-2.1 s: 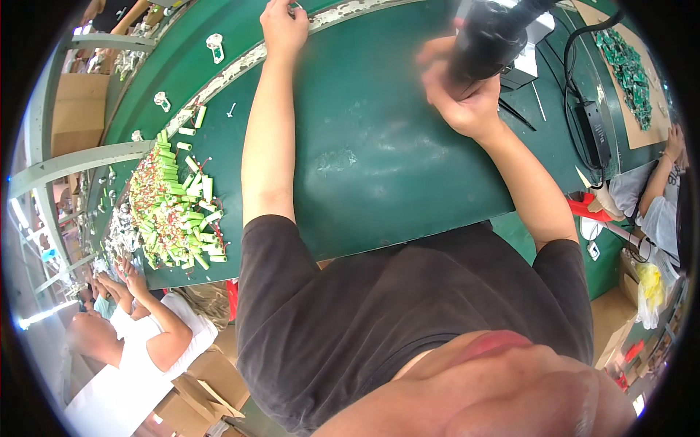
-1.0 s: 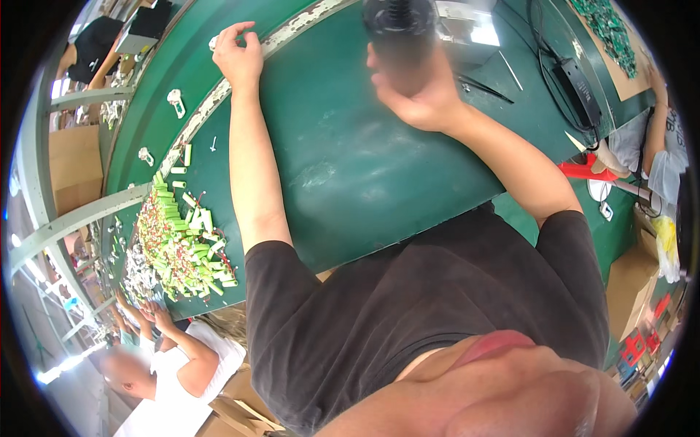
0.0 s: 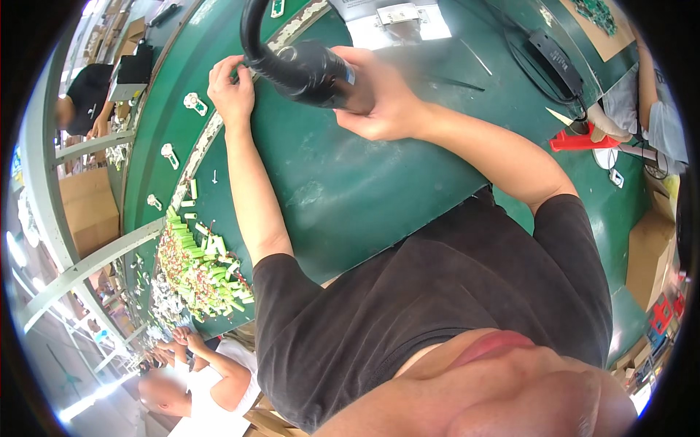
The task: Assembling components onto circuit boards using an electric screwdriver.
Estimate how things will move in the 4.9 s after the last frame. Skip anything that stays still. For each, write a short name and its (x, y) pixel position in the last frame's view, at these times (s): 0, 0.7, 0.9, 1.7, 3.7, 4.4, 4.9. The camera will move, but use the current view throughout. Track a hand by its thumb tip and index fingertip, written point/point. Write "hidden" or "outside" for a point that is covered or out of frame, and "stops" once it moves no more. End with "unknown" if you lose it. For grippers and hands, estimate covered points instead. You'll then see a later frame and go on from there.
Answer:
black electric screwdriver: (323, 79) (328, 72) (344, 62) (409, 37) (347, 50) (377, 53) (387, 63)
white housing with circuit board: (278, 7) (253, 30) (261, 42) (316, 130) hidden (183, 147) (183, 147)
left hand: (240, 65)/(242, 57) (261, 28)/(255, 26) (260, 26)/(255, 28) (366, 130)/(356, 120) (237, 56)/(217, 44) outside (361, 131)/(367, 123)
right hand: (340, 108)/(322, 53) (334, 111)/(319, 58) (330, 106)/(326, 52) (371, 14)/outside (325, 99)/(322, 70) (341, 89)/(330, 48) unknown

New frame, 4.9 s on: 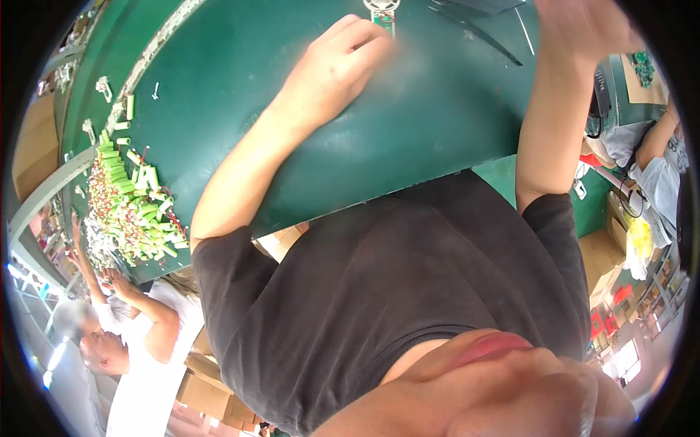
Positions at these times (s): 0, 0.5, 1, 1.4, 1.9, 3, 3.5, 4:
black electric screwdriver: outside outside (442, 0) (430, 3) (416, 6) outside outside outside
white housing with circuit board: (382, 13) (341, 55) (343, 60) (341, 64) (341, 32) (146, 2) stops
white housing with circuit board: hidden hidden hidden hidden hidden hidden (347, 3) (348, 42)
left hand: (351, 58)/(363, 50) (380, 63)/(377, 41) (379, 68)/(377, 47) (375, 68)/(373, 49) (361, 42)/(349, 14) outside (359, 46)/(360, 40) (380, 62)/(376, 40)

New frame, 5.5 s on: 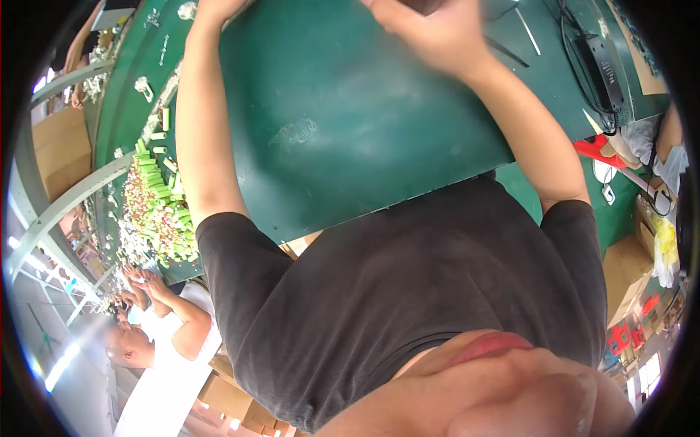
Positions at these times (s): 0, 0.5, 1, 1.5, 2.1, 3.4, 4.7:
black electric screwdriver: (424, 4) outside outside hidden hidden outside outside
white housing with circuit board: hidden hidden outside (367, 44) (379, 68) outside outside
left hand: outside outside (349, 9)/(342, 2) (394, 61)/(400, 41) (395, 79)/(396, 61) outside outside

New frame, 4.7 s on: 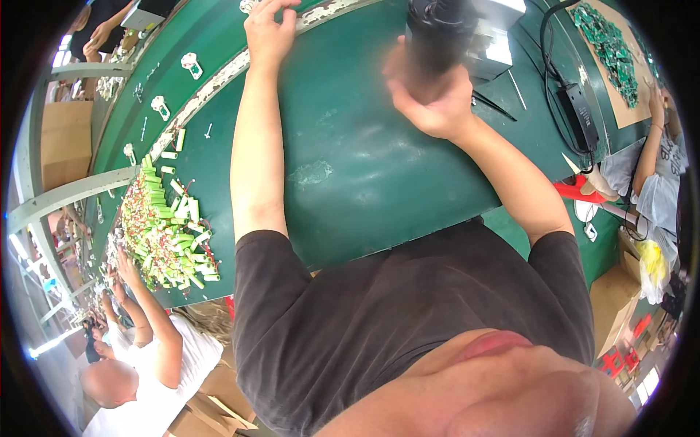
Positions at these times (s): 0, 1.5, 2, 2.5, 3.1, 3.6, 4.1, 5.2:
black electric screwdriver: (435, 38) (422, 40) (553, 64) (509, 61) hidden hidden hidden hidden
white housing with circuit board: hidden hidden (403, 70) (381, 115) (385, 134) (377, 138) (374, 141) (374, 143)
left hand: (291, 5)/outside outside (391, 104)/(399, 102) (409, 115)/(409, 91) (415, 137)/(415, 121) stops
right hand: (390, 84)/(400, 53) (396, 78)/(413, 27) (525, 21)/outside (492, 23)/outside (440, 67)/outside (436, 72)/(467, 4) (432, 67)/outside (415, 74)/(432, 10)

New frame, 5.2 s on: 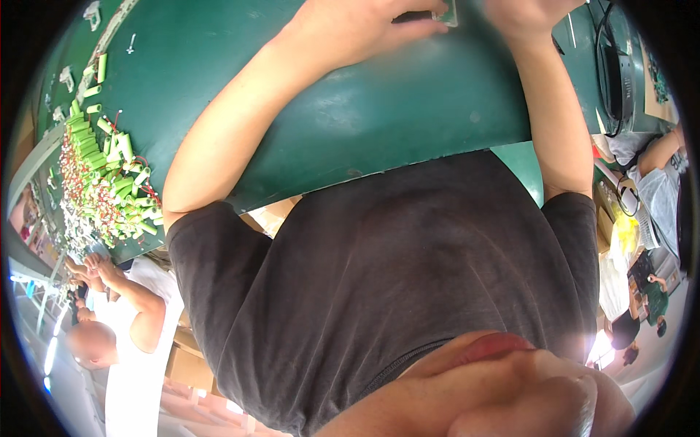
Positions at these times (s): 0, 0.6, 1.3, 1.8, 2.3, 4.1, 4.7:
white housing with circuit board: (446, 11) outside hidden hidden hidden hidden hidden
white housing with circuit board: hidden hidden hidden outside outside (449, 9) (444, 2)

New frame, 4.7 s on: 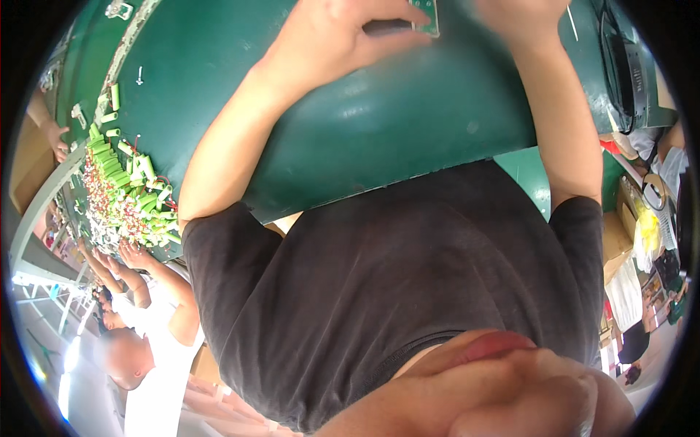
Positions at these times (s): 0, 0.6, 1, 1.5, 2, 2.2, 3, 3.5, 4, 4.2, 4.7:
white housing with circuit board: hidden hidden hidden outside outside (419, 3) outside outside hidden hidden hidden

